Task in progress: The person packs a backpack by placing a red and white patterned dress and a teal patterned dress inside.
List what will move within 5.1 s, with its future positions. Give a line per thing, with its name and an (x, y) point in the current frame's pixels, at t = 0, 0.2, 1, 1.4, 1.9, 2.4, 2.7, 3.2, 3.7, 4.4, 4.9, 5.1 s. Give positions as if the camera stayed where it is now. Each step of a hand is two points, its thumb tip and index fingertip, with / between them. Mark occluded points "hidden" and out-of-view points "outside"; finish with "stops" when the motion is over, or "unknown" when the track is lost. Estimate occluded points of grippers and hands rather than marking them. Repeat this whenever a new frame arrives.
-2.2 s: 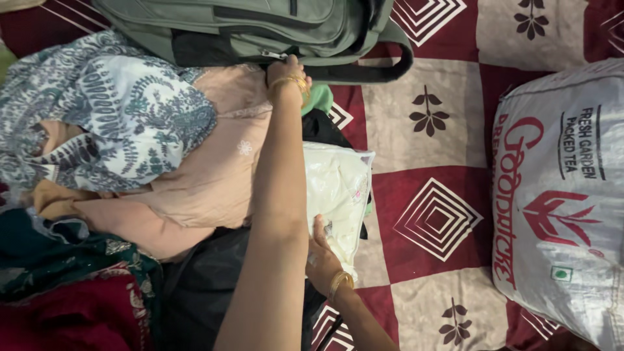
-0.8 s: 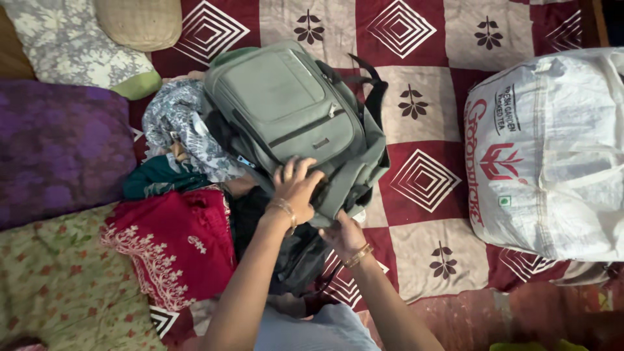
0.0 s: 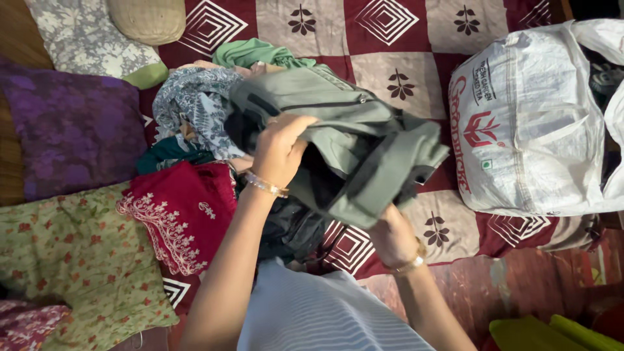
grey-green backpack: (331, 141) (346, 176) (303, 184) (312, 206) (311, 212) (319, 230) (318, 224) (313, 200) (310, 199) (306, 207) (305, 198) (305, 198)
left hand: (302, 141)/(314, 124) (260, 143)/(261, 123) (235, 157)/(220, 150) (254, 146)/(249, 138) (226, 139)/(220, 145) (298, 198)/(299, 185) (296, 193)/(296, 175) (284, 187)/(285, 157) (303, 217)/(292, 186) (260, 182)/(255, 155) (232, 213)/(209, 201) (245, 212)/(210, 206)
right hand: (380, 206)/(363, 192) (364, 269)/(362, 248) (342, 217)/(347, 154) (323, 241)/(351, 206) (337, 237)/(338, 231) (333, 260)/(330, 241) (344, 253)/(329, 239) (340, 231)/(316, 212) (304, 192)/(290, 149) (275, 164)/(246, 143) (222, 219)/(197, 192) (229, 211)/(211, 202)

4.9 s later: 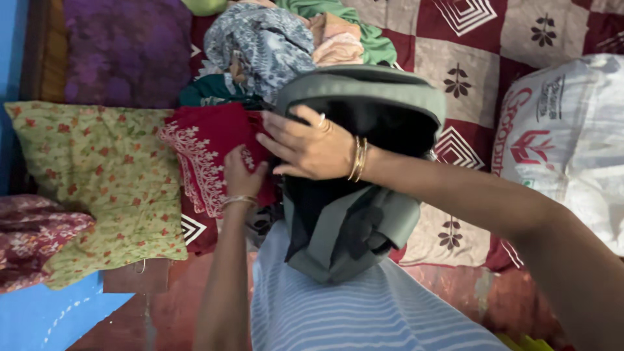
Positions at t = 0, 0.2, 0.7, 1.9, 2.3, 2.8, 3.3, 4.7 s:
red dress set with white embroidery: (213, 151) (214, 156) (210, 157) (241, 126) (284, 114) (262, 90) (248, 132) (247, 132)
left hand: (263, 163)/(244, 144) (270, 165)/(236, 148) (256, 164)/(228, 157) (313, 180)/(288, 127) (223, 149)/(217, 137) (267, 171)/(233, 160) (236, 160)/(194, 163) (230, 169)/(204, 167)
right hand: (279, 170)/(263, 135) (277, 163)/(262, 148) (261, 157)/(245, 141) (303, 105)/(297, 88) (333, 90)/(325, 73) (316, 91)/(303, 81) (247, 96)/(237, 98) (257, 90)/(246, 94)

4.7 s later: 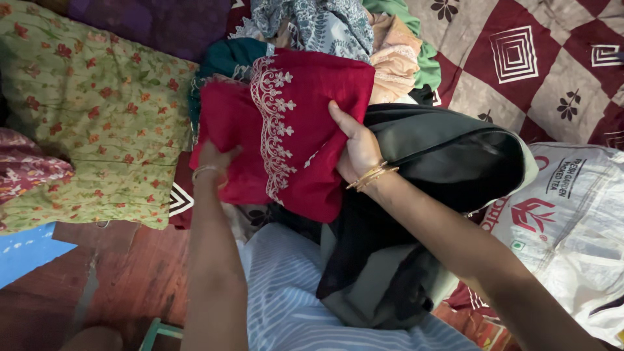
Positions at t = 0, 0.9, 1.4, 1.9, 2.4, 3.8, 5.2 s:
red dress set with white embroidery: (293, 137) (320, 122) (313, 135) (375, 137) (368, 135) (371, 168) (414, 220)
left hand: (238, 151)/(209, 137) (350, 179)/(338, 104) (362, 208)/(359, 147) (229, 125)/(228, 126) (239, 151)/(195, 136) (236, 196)/(178, 134) outside/(451, 298)
right hand: (333, 104)/(312, 98) (369, 120)/(339, 107) (366, 130)/(356, 125) (443, 122)/(411, 98) (442, 114)/(415, 99) (454, 141)/(414, 116) (475, 223)/(459, 193)

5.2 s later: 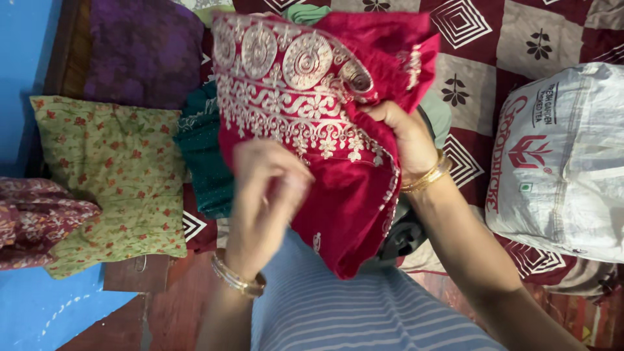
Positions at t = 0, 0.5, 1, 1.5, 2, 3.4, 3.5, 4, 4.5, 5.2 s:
red dress set with white embroidery: (327, 132) (274, 121) (306, 120) (431, 115) (422, 166) (370, 177) (366, 182) (399, 190) (389, 184) (369, 170)
left hand: (329, 211)/(325, 150) (276, 154)/(282, 127) (303, 163)/(309, 133) (387, 145)/(395, 80) (466, 215)/(476, 113) (356, 149)/(361, 125) (352, 144)/(357, 124) (443, 221)/(425, 147) (397, 190)/(394, 123) (400, 208)/(422, 119)
right hand: (371, 112)/(353, 96) (321, 260)/(277, 142) (345, 123)/outside (511, 98)/(467, 44) (455, 170)/(419, 136) (393, 175)/(404, 135) (394, 176)/(405, 139) (417, 187)/(464, 112) (414, 208)/(442, 122) (429, 165)/(424, 138)

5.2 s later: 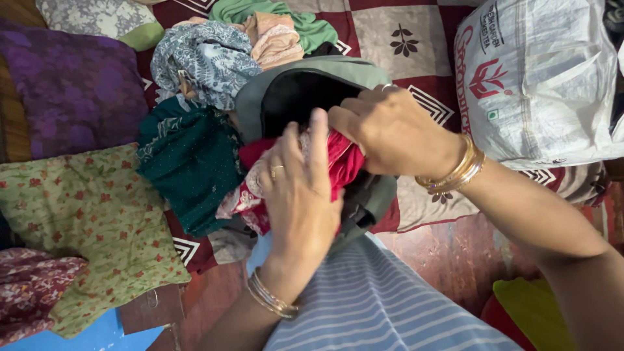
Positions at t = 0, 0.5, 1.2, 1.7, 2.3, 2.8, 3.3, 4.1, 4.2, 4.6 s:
grey-green backpack: (312, 122) (312, 122) (312, 122) (312, 122) (312, 122) (312, 122) (312, 122) (312, 122) (322, 159) (321, 142)
red dress set with white embroidery: (302, 171) (326, 116) (334, 145) (331, 148) (323, 156) (318, 163) (327, 170) (326, 138) (322, 133) (317, 133)
left hand: (348, 195)/(317, 110) (305, 146)/(301, 110) (302, 174)/(310, 136) (301, 169)/(312, 133) (303, 161)/(313, 142) (288, 182)/(301, 143) (332, 202)/(325, 139) (295, 139)/(302, 104) (287, 137)/(297, 87) (271, 136)/(284, 66)
right hand: (362, 145)/(345, 122) (358, 115)/(357, 76) (378, 140)/(352, 106) (375, 135)/(347, 110) (356, 157)/(328, 124) (360, 157)/(330, 137) (370, 159)/(341, 136) (364, 183)/(337, 167) (359, 169)/(330, 156) (353, 173)/(338, 98)

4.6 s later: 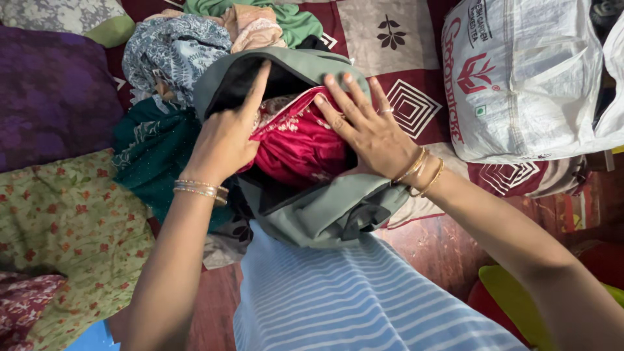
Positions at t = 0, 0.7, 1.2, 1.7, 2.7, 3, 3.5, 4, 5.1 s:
grey-green backpack: (304, 161) (296, 166) (300, 167) (303, 174) (303, 174) (303, 174) (303, 174) (303, 174) (315, 170)
red dress set with white embroidery: (300, 137) (309, 123) (312, 127) (306, 120) (316, 135) (313, 140) (323, 150) (314, 152) (306, 149)
left hand: (251, 139)/(261, 65) (258, 125)/(259, 46) (272, 136)/(275, 95) (272, 136)/(272, 104) (275, 148)/(282, 114) (264, 157)/(279, 124) (275, 161)/(296, 130) (274, 158)/(290, 131) (262, 140)/(266, 108)
right hand: (340, 177)/(322, 99) (343, 202)/(285, 183) (316, 193)/(295, 182) (305, 161)/(325, 148) (308, 192)/(301, 178) (317, 170)/(298, 145) (320, 176)/(318, 169) (329, 187)/(320, 159) (317, 227)/(294, 212)

